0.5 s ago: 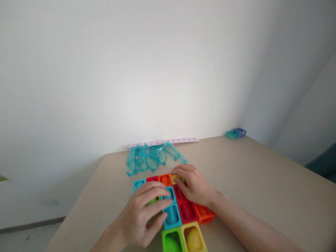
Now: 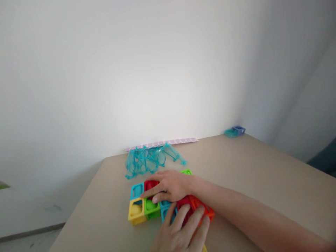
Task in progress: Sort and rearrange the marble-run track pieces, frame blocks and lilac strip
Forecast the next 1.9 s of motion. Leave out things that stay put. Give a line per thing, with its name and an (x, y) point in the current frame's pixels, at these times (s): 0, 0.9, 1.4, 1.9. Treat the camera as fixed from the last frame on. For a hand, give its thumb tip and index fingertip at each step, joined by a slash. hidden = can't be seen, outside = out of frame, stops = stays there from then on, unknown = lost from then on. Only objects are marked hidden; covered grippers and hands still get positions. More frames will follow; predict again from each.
red frame block: (185, 208) (186, 209) (184, 224) (153, 226)
blue frame block: (167, 213) (168, 211) (165, 221) (135, 232)
orange frame block: (203, 209) (205, 211) (205, 231) (172, 225)
left hand: (202, 236)/(208, 216) (197, 242)/(206, 232) outside/(205, 250) outside/(172, 243)

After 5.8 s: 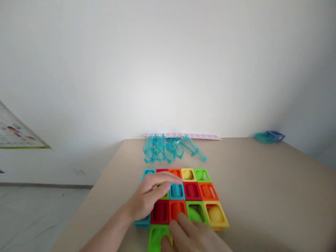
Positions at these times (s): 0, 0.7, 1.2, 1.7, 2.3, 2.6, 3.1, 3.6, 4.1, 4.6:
red frame block: (162, 171) (161, 174) (119, 174) (125, 162) (132, 162) (141, 171) (143, 172) (143, 172) (153, 185) (160, 192)
red frame block: (192, 191) (189, 189) (142, 185) (144, 172) (153, 173) (166, 182) (168, 184) (168, 184) (185, 203) (203, 226)
red frame block: (161, 212) (158, 210) hidden hidden (123, 187) (134, 202) (136, 204) (136, 204) (147, 229) outside
blue frame block: (149, 173) (148, 174) (106, 176) (115, 163) (122, 163) (129, 172) (130, 173) (130, 173) (139, 186) (145, 191)
blue frame block: (177, 191) (174, 189) (128, 186) (133, 173) (140, 172) (152, 184) (154, 185) (154, 185) (167, 206) (182, 238)
blue frame block: (142, 221) (140, 212) (86, 213) (98, 191) (109, 190) (118, 206) (119, 207) (119, 207) (128, 230) outside
orange frame block: (175, 173) (174, 175) (131, 174) (136, 163) (144, 162) (154, 170) (155, 171) (155, 171) (167, 184) (176, 192)
orange frame block: (208, 191) (203, 189) (155, 186) (157, 174) (166, 172) (179, 182) (182, 183) (182, 183) (202, 203) (223, 230)
orange frame block: (178, 210) (176, 210) hidden hidden (137, 187) (151, 201) (152, 203) (152, 203) (167, 229) outside
yellow frame block: (188, 175) (188, 175) (144, 173) (147, 163) (154, 162) (165, 169) (167, 170) (167, 170) (181, 184) (190, 190)
green frame block: (202, 176) (200, 175) (156, 173) (158, 163) (166, 162) (178, 168) (179, 169) (179, 169) (195, 185) (217, 194)
yellow frame block: hidden (146, 191) (97, 191) (107, 175) (116, 174) (124, 186) (126, 187) (126, 187) (134, 206) (137, 235)
green frame block: (165, 194) (160, 190) (112, 190) (119, 174) (128, 173) (138, 185) (140, 186) (140, 186) (150, 206) (159, 236)
green frame block: (196, 213) (194, 213) (137, 208) (140, 192) (151, 189) (167, 202) (169, 204) (169, 204) (188, 229) outside
yellow frame block: (216, 214) (213, 215) (155, 208) (155, 191) (166, 188) (183, 201) (185, 203) (185, 203) (210, 231) outside
green frame block: (158, 239) (157, 237) hidden hidden (116, 209) (130, 226) (134, 222) (134, 222) hidden hidden
yellow frame block: hidden (179, 237) hidden hidden (135, 208) (151, 224) (153, 221) (153, 221) hidden hidden
left hand: (168, 182)/(180, 182) (157, 172)/(162, 172) (141, 222)/(144, 190) (146, 204)/(148, 175) (119, 179)/(121, 165) (123, 195)/(127, 175) (142, 154)/(144, 149) (132, 154)/(135, 158) (150, 179)/(157, 175) (152, 161)/(152, 152)
right hand: (176, 232)/(180, 243) (205, 188)/(195, 177) (169, 193)/(163, 183) (176, 178)/(171, 176) (176, 177)/(171, 167) (180, 170)/(179, 159) (203, 152)/(202, 147) (201, 151)/(198, 145) (191, 176)/(185, 178) (189, 179)/(190, 186)

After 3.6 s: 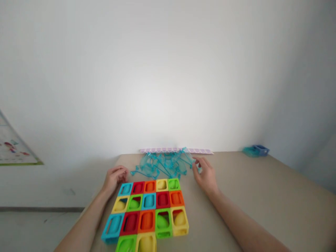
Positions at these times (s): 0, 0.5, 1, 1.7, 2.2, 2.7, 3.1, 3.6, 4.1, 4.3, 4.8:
red frame block: (138, 188) (147, 201) (153, 206) (153, 206) (159, 206) (159, 207) (156, 211) (155, 211) (154, 208) (156, 204) (159, 190)
red frame block: (163, 200) (177, 219) (192, 241) stops
red frame block: (130, 223) (140, 246) outside stops
blue frame block: (125, 189) (133, 203) (139, 206) (139, 206) hidden hidden hidden (144, 214) (142, 214) (141, 216) (134, 214)
blue frame block: (149, 201) (160, 221) (165, 238) stops
blue frame block: (113, 227) (120, 248) outside stops
orange frame block: (150, 186) (161, 200) (167, 206) (167, 206) (174, 207) (173, 208) (171, 209) (170, 209) (171, 210) stops
orange frame block: (177, 198) (193, 218) (210, 244) stops
orange frame block: (147, 220) (159, 246) outside stops
yellow frame block: (162, 185) (174, 199) (181, 204) (181, 204) hidden hidden hidden hidden hidden hidden (188, 213)
green frame block: (174, 184) (188, 200) (205, 207) (205, 207) (205, 207) (205, 207) (205, 207) (205, 207) (205, 207) (205, 207) (205, 219)
yellow frame block: (120, 204) (128, 221) (133, 236) stops
green frame block: (135, 203) (143, 221) (146, 238) stops
green frame block: (163, 222) (179, 245) outside stops
yellow frame block: (180, 220) (199, 245) outside stops
left hand: (128, 169)/(131, 174) (144, 195)/(151, 190) (148, 176)/(148, 167) (137, 169)/(139, 164) (162, 208)/(159, 204) (165, 213)/(161, 204) (159, 195)/(162, 204) (156, 183)/(157, 195) (156, 180)/(157, 196) (156, 184)/(159, 201) (165, 196)/(162, 191)
right hand: (193, 166)/(191, 160) (184, 191)/(179, 193) (182, 194)/(184, 201) (183, 194)/(181, 198) (179, 214)/(171, 204) (177, 215)/(172, 210) (170, 213)/(162, 200) (163, 220)/(160, 206) (164, 217)/(163, 210) (166, 211)/(165, 205) (181, 202)/(182, 193)

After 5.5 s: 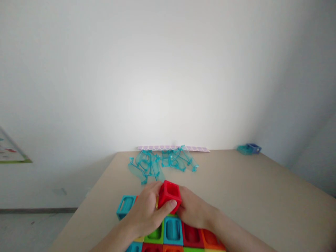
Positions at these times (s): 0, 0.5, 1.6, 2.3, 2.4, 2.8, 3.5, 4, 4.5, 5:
red frame block: (170, 195) (165, 191) (164, 189) (158, 178) (157, 177) (159, 180) (162, 183) (162, 181) (161, 184) (163, 186)
red frame block: (193, 236) (185, 226) (182, 206) (174, 192) (174, 189) (179, 189) (179, 186) (183, 179) (184, 181) (184, 186)
orange frame block: (212, 239) (205, 232) hidden (180, 203) stops
green frame block: (181, 204) (166, 199) stops
left hand: (175, 199)/(173, 199) (169, 192)/(164, 191) (169, 191)/(163, 190) (162, 179)/(160, 179) (162, 179)/(160, 179) (163, 181)/(162, 181) (168, 187)/(166, 181) (167, 187)/(165, 177) (166, 189)/(160, 180) (169, 193)/(167, 177)
right hand: (171, 205)/(160, 204) (190, 237)/(192, 222) (182, 212)/(186, 206) (174, 198)/(186, 198) (176, 194)/(185, 195) (180, 209)/(176, 187) (174, 201)/(179, 187) (173, 189)/(177, 181) (182, 189)/(175, 177) (175, 197)/(175, 182)

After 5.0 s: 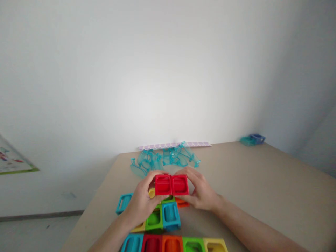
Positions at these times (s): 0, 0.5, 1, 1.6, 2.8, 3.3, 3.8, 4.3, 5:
red frame block: (163, 185) (159, 189) (153, 179) (157, 182) (160, 185) (160, 184) (160, 185) (160, 186) (163, 187)
red frame block: (180, 185) (176, 187) (167, 176) (170, 181) (173, 182) (173, 181) (173, 182) (173, 183) (176, 183)
red frame block: (152, 244) (152, 244) (152, 244) (152, 244) (152, 244) (150, 244) outside (152, 243) outside
blue frame block: (132, 244) (132, 244) (132, 244) (132, 244) (132, 244) (132, 244) outside (132, 250) (133, 251)
orange frame block: (173, 245) (173, 245) (173, 245) outside (166, 233) hidden hidden hidden hidden
green frame block: (193, 246) (193, 246) (193, 246) (193, 246) (193, 246) (193, 246) (185, 225) (187, 228) (187, 228)
yellow frame block: (215, 246) (215, 246) (215, 246) (215, 246) (215, 246) (215, 246) (199, 224) (207, 225) (207, 225)
left hand: (170, 192)/(167, 176) (171, 200)/(162, 183) (164, 185)/(155, 175) (166, 191)/(158, 178) (167, 194)/(160, 180) (168, 193)/(160, 179) (168, 194)/(160, 179) (168, 193)/(159, 183) (170, 195)/(162, 182)
right hand: (176, 195)/(175, 180) (173, 201)/(174, 186) (177, 189)/(173, 176) outside outside outside outside outside outside

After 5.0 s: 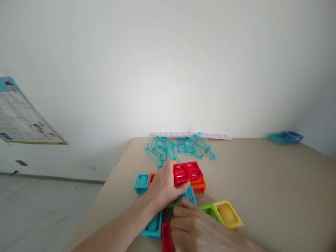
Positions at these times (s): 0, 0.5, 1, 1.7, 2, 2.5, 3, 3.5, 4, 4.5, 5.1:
red frame block: (180, 174) (178, 171) (173, 167) (168, 164) (169, 166) (169, 165) (169, 170) (172, 172) (172, 174) (234, 173) (273, 180)
red frame block: (194, 172) (192, 169) (187, 162) (185, 163) (187, 165) (187, 165) (187, 170) (190, 172) (190, 172) (252, 174) hidden
red frame block: (168, 237) (168, 236) (197, 186) (206, 161) (210, 161) (208, 165) (209, 171) (211, 173) (210, 173) (275, 176) (328, 183)
left hand: (187, 182)/(179, 168) (186, 180)/(176, 167) (185, 173)/(173, 164) (182, 173)/(171, 158) (183, 176)/(173, 159) (183, 176)/(172, 158) (183, 181)/(178, 162) (184, 182)/(183, 166) (185, 183)/(184, 172) (185, 178)/(183, 154) (186, 179)/(186, 162)
right hand: (168, 249)/(181, 249) (169, 242)/(172, 243) (209, 194)/(206, 183) (206, 166)/(201, 154) (208, 158)/(202, 158) (213, 167)/(200, 153) (197, 184)/(199, 163) (197, 184)/(196, 165) (197, 184)/(194, 163) (263, 178)/(255, 166) (271, 187)/(273, 170)

